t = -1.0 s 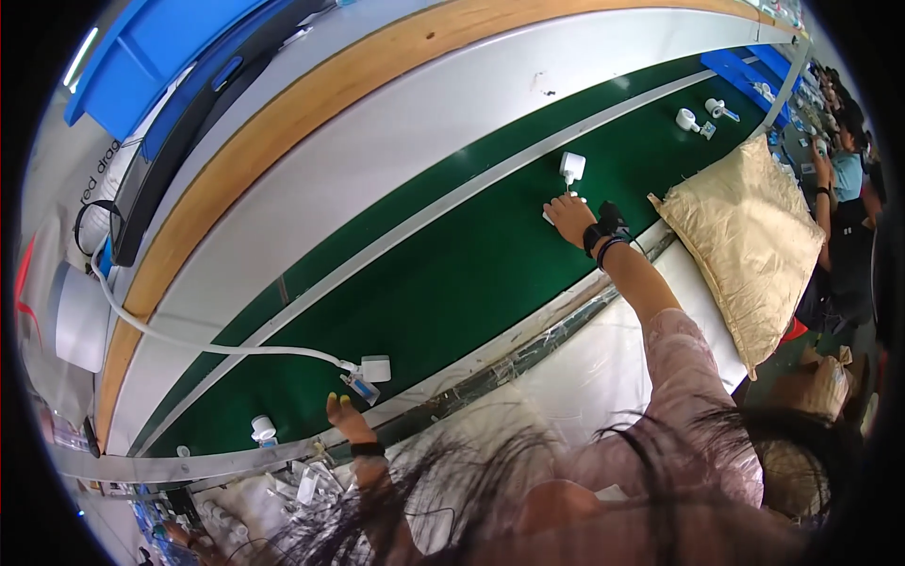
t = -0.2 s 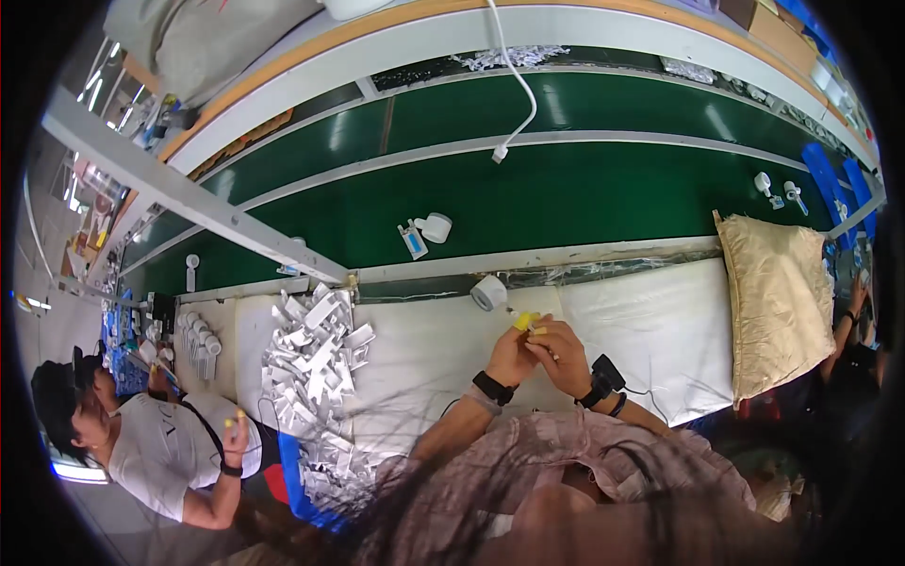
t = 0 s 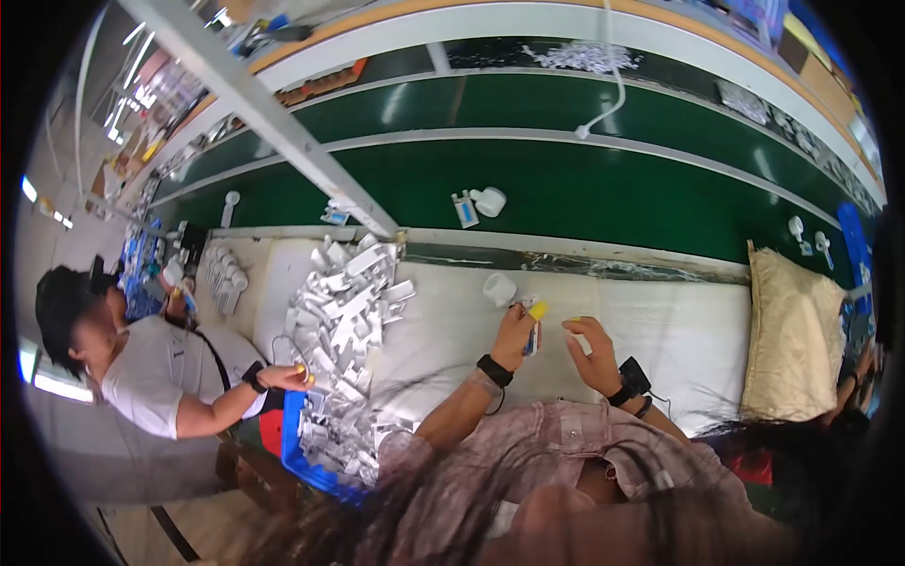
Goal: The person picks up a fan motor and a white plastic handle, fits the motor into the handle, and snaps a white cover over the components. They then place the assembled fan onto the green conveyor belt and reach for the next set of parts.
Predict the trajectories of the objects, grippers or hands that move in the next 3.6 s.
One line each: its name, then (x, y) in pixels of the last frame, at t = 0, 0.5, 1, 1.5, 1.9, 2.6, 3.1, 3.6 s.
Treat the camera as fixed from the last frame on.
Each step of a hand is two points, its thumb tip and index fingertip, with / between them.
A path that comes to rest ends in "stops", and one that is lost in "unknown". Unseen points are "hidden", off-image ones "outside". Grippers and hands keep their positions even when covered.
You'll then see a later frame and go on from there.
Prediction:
white fan handle with wired motor head: (530, 333) (537, 374) (529, 348) (518, 354) (536, 349) (547, 349) stops
left hand: (533, 308)/(537, 309) (555, 371)/(555, 376) (526, 356)/(526, 335) (521, 346)/(525, 334) (534, 358)/(542, 340) (541, 362)/(550, 346) stops
right hand: (567, 345)/(564, 330) (555, 350)/(549, 340) (555, 362)/(549, 361) (553, 352)/(556, 349) stops

